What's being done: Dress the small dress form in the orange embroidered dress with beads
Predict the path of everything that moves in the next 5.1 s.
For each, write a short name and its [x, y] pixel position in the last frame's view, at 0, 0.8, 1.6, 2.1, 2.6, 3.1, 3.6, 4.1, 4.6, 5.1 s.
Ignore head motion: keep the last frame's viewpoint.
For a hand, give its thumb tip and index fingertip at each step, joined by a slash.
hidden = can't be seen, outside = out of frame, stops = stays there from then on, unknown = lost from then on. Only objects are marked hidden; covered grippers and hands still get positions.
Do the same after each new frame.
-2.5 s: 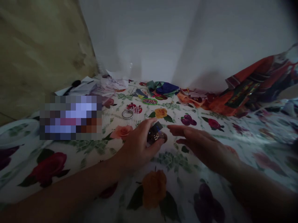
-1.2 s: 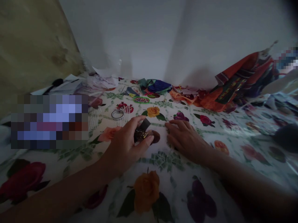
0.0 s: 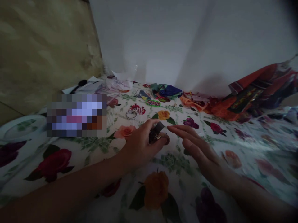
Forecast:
black beaded fabric strip: [156, 133] [156, 133] [155, 133] [147, 121] [147, 121] [147, 122] [148, 123] [147, 124] [151, 126] [155, 135]
left hand: [168, 138]/[161, 123] [169, 139]/[162, 124] [168, 137]/[161, 124] [159, 125]/[155, 118] [160, 125]/[155, 115] [159, 125]/[155, 118] [159, 128]/[155, 117] [159, 128]/[155, 115] [160, 131]/[155, 116] [168, 140]/[160, 122]
right hand: [183, 143]/[170, 128] [178, 150]/[167, 128] [176, 150]/[168, 127] [164, 212]/[147, 189] [159, 185]/[155, 142] [168, 213]/[159, 158] [163, 197]/[157, 149] [176, 142]/[179, 124] [175, 138]/[169, 133] [166, 140]/[160, 138]

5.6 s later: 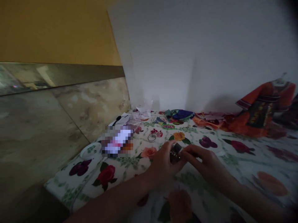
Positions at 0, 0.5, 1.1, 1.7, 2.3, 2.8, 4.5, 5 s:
black beaded fabric strip: [176, 154] [181, 156] [187, 154] [184, 158] [185, 157] [191, 153] stops
left hand: [188, 161]/[177, 143] [188, 165]/[179, 145] [184, 160]/[182, 148] [182, 158]/[183, 158] [183, 155]/[182, 155] [193, 175]/[202, 167] [145, 122]/[140, 123] [137, 127]/[138, 127]
right hand: [183, 153]/[183, 158] [191, 151]/[192, 157] [195, 150]/[195, 155] [191, 155]/[188, 157] [193, 154]/[189, 156] [196, 151]/[194, 154] [195, 149]/[193, 152] [195, 149]/[193, 152]

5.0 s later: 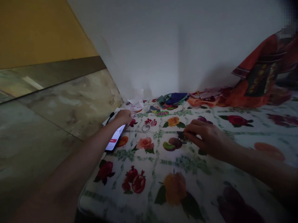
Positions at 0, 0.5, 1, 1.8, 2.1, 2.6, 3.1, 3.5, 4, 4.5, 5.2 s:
black beaded fabric strip: [183, 138] [182, 138] [182, 137] [183, 135] [184, 136] [192, 128] [203, 127] [217, 126] [216, 120] [218, 132] [232, 140]
clear plastic bag: [131, 116] [127, 117] [137, 102] [175, 96] [180, 99] [184, 105] [198, 118] [209, 118] [211, 115] [216, 125] [227, 129]
left hand: [130, 121]/[131, 120] [130, 110]/[127, 110] [142, 101]/[138, 101] [161, 104]/[159, 104] [168, 112]/[166, 112] [166, 115]/[169, 117] [196, 134]/[199, 125] [204, 132]/[203, 130] [220, 144]/[213, 104] [178, 114]/[185, 92] [199, 136]/[204, 136]
right hand: [186, 134]/[185, 136] [186, 134]/[185, 137] [186, 133]/[186, 137] [189, 131]/[187, 136] [189, 133]/[186, 136] [201, 124]/[197, 128] [212, 120]/[207, 124] [227, 118]/[224, 124] [229, 111]/[225, 117] [223, 123]/[223, 128] [237, 125]/[230, 131]

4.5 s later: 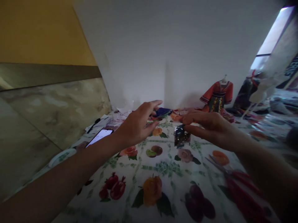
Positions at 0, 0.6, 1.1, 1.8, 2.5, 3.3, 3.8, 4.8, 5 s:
black beaded fabric strip: [182, 136] [188, 140] [198, 130] [194, 131] [190, 133] [190, 133] [193, 127] [186, 118] [186, 118]
clear plastic bag: [181, 131] [188, 134] [196, 120] [191, 124] [186, 127] [178, 131] [183, 127] [166, 168] hidden
left hand: [158, 122]/[164, 108] [172, 140]/[176, 140] [159, 125]/[157, 119] [143, 102]/[165, 117] [185, 120]/[184, 124] [182, 141]/[180, 139] [170, 128]/[167, 130] [181, 128]/[178, 129] [184, 128]/[179, 128]
right hand: [184, 130]/[186, 134] [190, 131]/[188, 135] [200, 119]/[200, 125] unknown

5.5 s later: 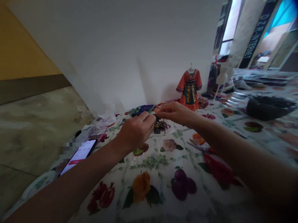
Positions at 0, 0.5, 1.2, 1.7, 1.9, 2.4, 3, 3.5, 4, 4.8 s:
black beaded fabric strip: [160, 125] [159, 141] [153, 151] [139, 148] [132, 146] [123, 145] [119, 145] [119, 147] [117, 149] [119, 158]
left hand: [154, 123]/[152, 123] [154, 122]/[151, 122] [148, 120]/[146, 120] [130, 120]/[131, 120] [122, 120]/[122, 122] [114, 123]/[115, 123] [111, 123]/[112, 123] [112, 124]/[114, 125] [111, 126]/[114, 127] [116, 130]/[119, 132]
right hand: [156, 115]/[162, 120] [157, 116]/[158, 119] [155, 112]/[152, 114] [157, 107]/[153, 108] [156, 116]/[153, 118] [151, 148]/[146, 141] [145, 163]/[141, 148] [144, 156]/[142, 146] [149, 120]/[153, 122] [116, 122]/[120, 124]

